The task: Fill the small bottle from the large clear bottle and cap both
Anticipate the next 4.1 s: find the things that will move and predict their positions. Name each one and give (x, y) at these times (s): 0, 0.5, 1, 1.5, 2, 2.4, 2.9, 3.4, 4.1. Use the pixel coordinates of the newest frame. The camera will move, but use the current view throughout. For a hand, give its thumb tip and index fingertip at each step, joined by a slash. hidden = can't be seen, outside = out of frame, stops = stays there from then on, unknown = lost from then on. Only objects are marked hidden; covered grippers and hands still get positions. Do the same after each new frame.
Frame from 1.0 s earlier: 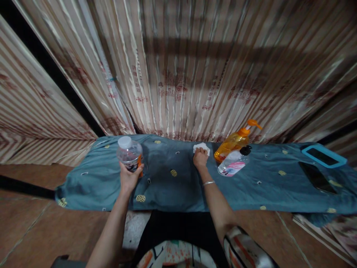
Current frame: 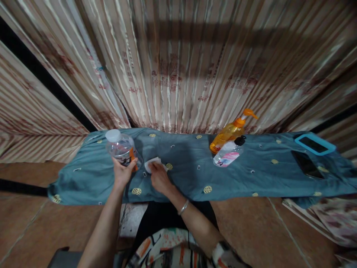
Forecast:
large clear bottle with orange label: (122, 150) (122, 150) (121, 151) (122, 150) (122, 149) (125, 146) (137, 144) stops
white tissue: (153, 165) (226, 176) (177, 171) (185, 135) (180, 138) (167, 154) (214, 167) (165, 178) (182, 174)
right hand: (147, 173)/(149, 165) (214, 183)/(215, 176) (172, 179)/(172, 171) (174, 140)/(178, 135) (174, 144)/(176, 138) (160, 163)/(162, 156) (208, 176)/(209, 169) (166, 183)/(168, 176) (205, 181)/(208, 174)

